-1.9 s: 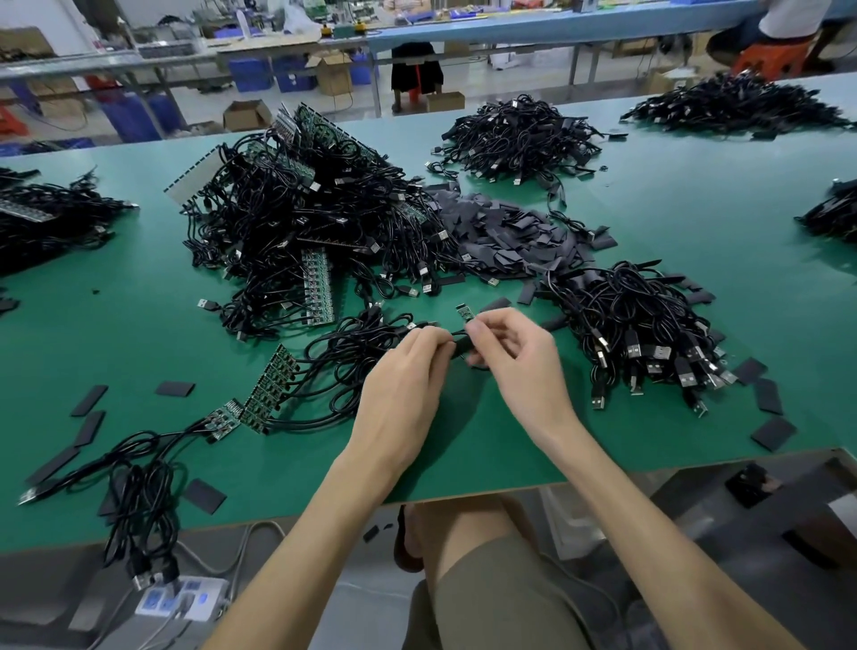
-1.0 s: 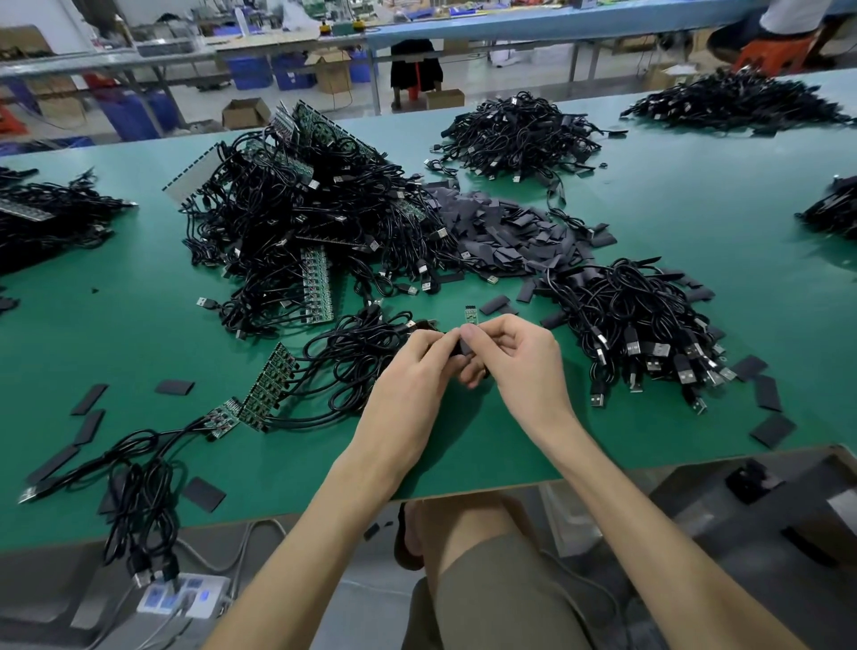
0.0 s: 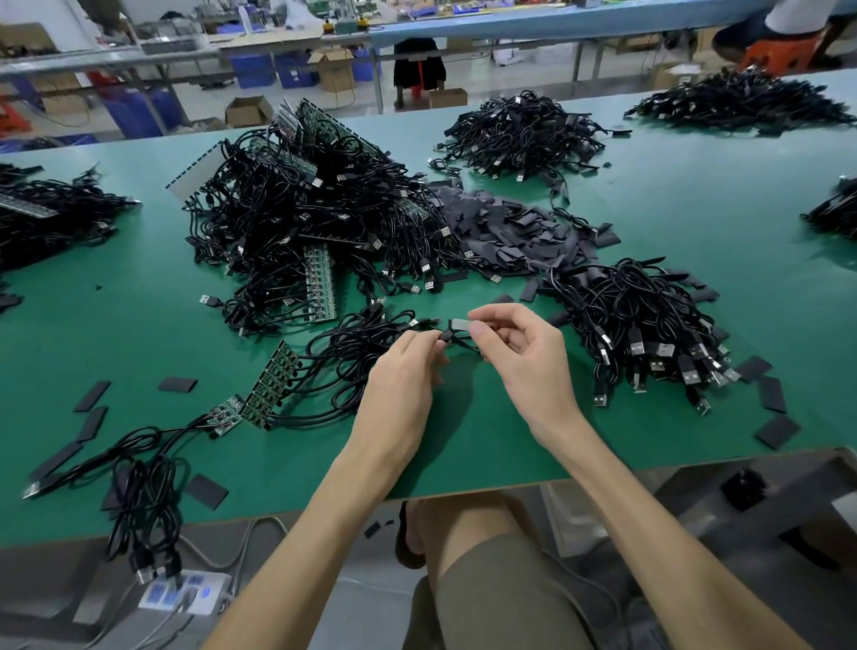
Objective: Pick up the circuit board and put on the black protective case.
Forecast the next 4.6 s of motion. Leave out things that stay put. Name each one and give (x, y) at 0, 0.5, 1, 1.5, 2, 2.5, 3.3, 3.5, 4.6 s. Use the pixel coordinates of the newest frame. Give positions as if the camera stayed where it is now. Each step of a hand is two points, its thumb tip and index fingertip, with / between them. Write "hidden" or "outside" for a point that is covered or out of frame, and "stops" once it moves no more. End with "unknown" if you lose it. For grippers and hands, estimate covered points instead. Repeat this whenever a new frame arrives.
black USB cable with small circuit board: (461, 326) (459, 329) (452, 339) (453, 343) (462, 335) stops
black protective sleeve: (443, 336) (443, 334) (437, 338) (447, 346) stops
left hand: (433, 344)/(445, 351) (431, 343)/(441, 345) (415, 358)/(430, 330) (433, 357)/(450, 340) (425, 371)/(453, 347) (432, 331)/(433, 345) (436, 354)/(449, 334) (441, 346)/(449, 342) (433, 351)/(444, 343)
right hand: (473, 326)/(472, 318) (473, 326)/(470, 319) (461, 340)/(456, 333) (457, 348)/(453, 333) (454, 358)/(464, 355) (458, 348)/(456, 334) (461, 346)/(462, 338) (459, 350)/(465, 346) (453, 354)/(460, 349)

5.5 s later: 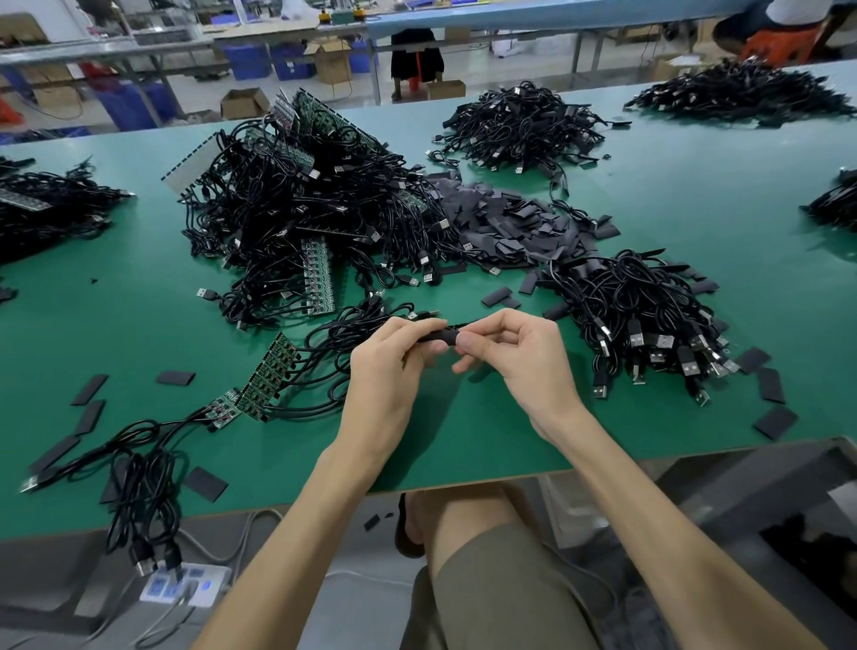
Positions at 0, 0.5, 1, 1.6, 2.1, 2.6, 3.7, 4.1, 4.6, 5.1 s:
black USB cable with small circuit board: (455, 331) (454, 331) (456, 337) (456, 337) (453, 341) (449, 340) (450, 355) stops
left hand: (432, 340)/(440, 320) (420, 335)/(424, 327) (421, 338)/(426, 333) (423, 338)/(427, 335) (428, 339)/(429, 336) (444, 342)/(441, 338) (436, 336)/(434, 326) (439, 346)/(434, 338) (439, 346)/(439, 340) (428, 330)/(438, 314)
right hand: (457, 339)/(464, 339) (458, 343)/(469, 338) (458, 353)/(470, 346) (458, 356)/(471, 350) (457, 352)/(456, 338) (446, 357)/(451, 346) (450, 342)/(442, 352) (449, 347)/(443, 357) (450, 346)/(448, 360) (450, 340)/(450, 359)

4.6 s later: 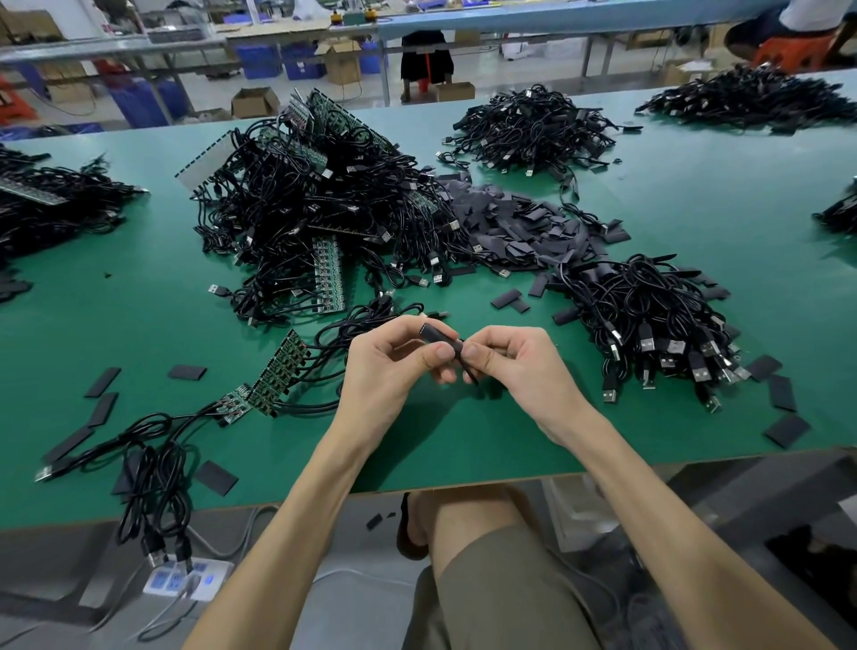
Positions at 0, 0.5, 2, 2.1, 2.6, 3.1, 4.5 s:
black USB cable with small circuit board: (461, 357) (461, 355) (456, 340) (457, 339) (458, 337) (453, 338) (600, 296)
left hand: (448, 347)/(449, 341) (438, 331)/(448, 315) (446, 356)/(446, 342) (446, 354)/(445, 340) (426, 336)/(431, 322) (420, 332)/(421, 314) (601, 282)/(585, 281)
right hand: (459, 347)/(457, 361) (459, 342)/(459, 360) (457, 355)/(457, 352) (458, 351)/(458, 350) (467, 341)/(469, 340) (454, 348)/(459, 354) (529, 324)/(513, 308)

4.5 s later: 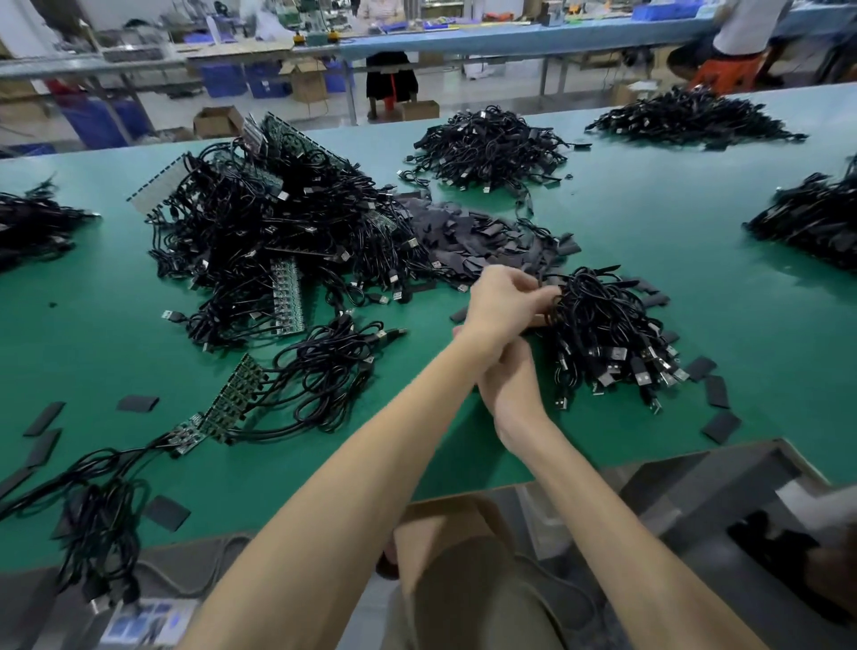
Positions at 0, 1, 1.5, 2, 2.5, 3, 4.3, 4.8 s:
circuit board panel with black cables: (295, 385) (325, 378) (385, 377) (405, 363) (410, 359) (409, 358) (400, 351) (400, 369)
black USB cable with small circuit board: hidden hidden hidden hidden hidden hidden (492, 335) (472, 338)
left hand: (552, 292)/(539, 292) (301, 376)/(318, 346) (372, 372)/(359, 375) (400, 358)/(402, 349) (409, 364)/(407, 360) (407, 363)/(403, 361) (420, 365)/(420, 352) (393, 352)/(399, 346)
right hand: (487, 335)/(471, 321) (457, 335)/(453, 327) (440, 344)/(441, 329) (419, 358)/(418, 339) (421, 363)/(424, 358) (423, 362)/(427, 360) (523, 309)/(514, 311) (463, 323)/(459, 320)

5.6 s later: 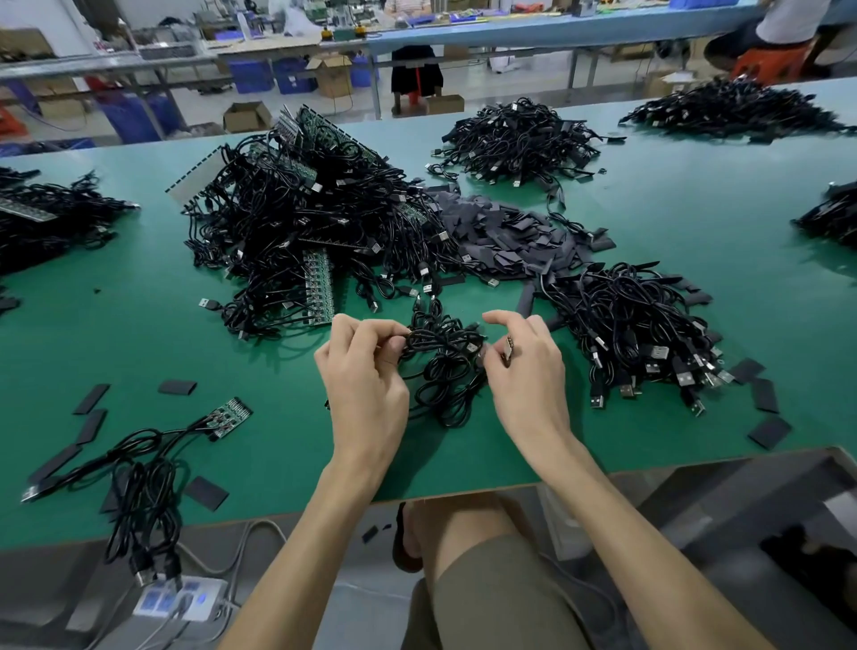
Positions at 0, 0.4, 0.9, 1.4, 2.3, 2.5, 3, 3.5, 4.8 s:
circuit board panel with black cables: (426, 367) (427, 369) (430, 373) (384, 379) (346, 377) (340, 370) (321, 351) stops
black USB cable with small circuit board: (482, 346) (480, 331) (472, 323) (459, 331) (484, 352) (484, 353) (474, 381) (468, 429) (432, 450)
black protective sleeve: hidden hidden hidden hidden hidden hidden hidden (537, 359) (479, 352)
left hand: (385, 339)/(401, 334) (380, 347)/(398, 337) (419, 334)/(421, 315) (431, 344)/(437, 318) (453, 376)/(470, 358) (425, 368)/(440, 347) (432, 344)/(435, 337) (422, 339)/(435, 337) (451, 357)/(455, 368)
right hand: (492, 344)/(484, 315) (512, 322)/(496, 316) (530, 316)/(510, 301) (494, 336)/(475, 300) (523, 312)/(528, 304) (529, 310)/(534, 304) (467, 342)/(472, 344) (426, 387)/(423, 382) (497, 327)/(483, 342)

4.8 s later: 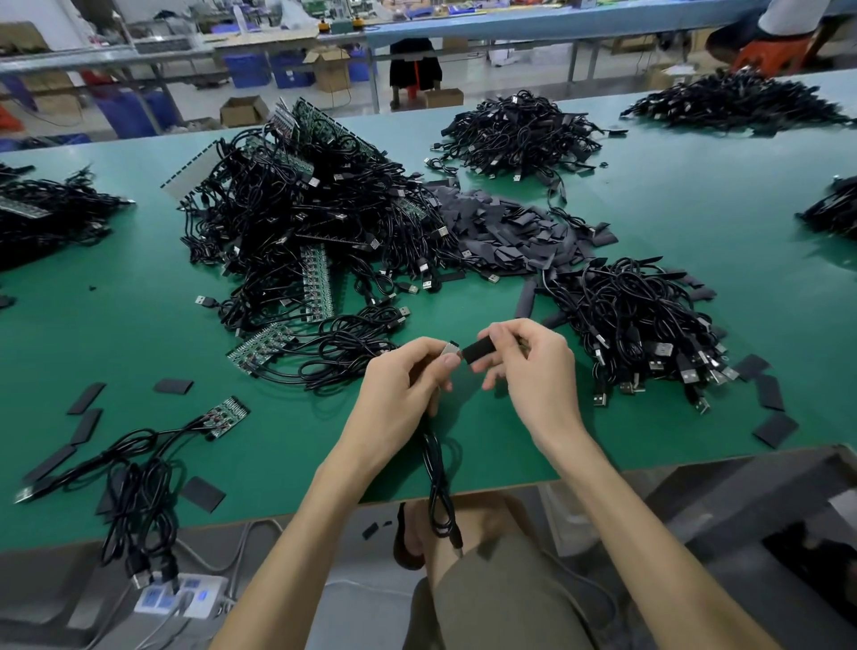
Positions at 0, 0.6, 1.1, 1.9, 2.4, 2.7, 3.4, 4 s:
black USB cable with small circuit board: (433, 449) (426, 451) (419, 451) (400, 461) stops
black protective sleeve: (479, 350) (454, 348) (474, 333) (464, 339) (469, 333) (461, 352) (455, 351) (454, 344)
left hand: (451, 355)/(456, 366) (429, 345)/(427, 377) (426, 342)/(451, 360) (418, 362)/(441, 377) (414, 346)/(440, 365) (416, 345)/(438, 365) (422, 343)/(438, 366) (419, 349)/(440, 368)
right hand: (498, 323)/(484, 339) (449, 358)/(448, 340) (470, 335)/(469, 328) (464, 343)/(463, 335) (471, 337)/(467, 323) (454, 362)/(448, 349) (447, 366)/(448, 350) (456, 356)/(456, 339)

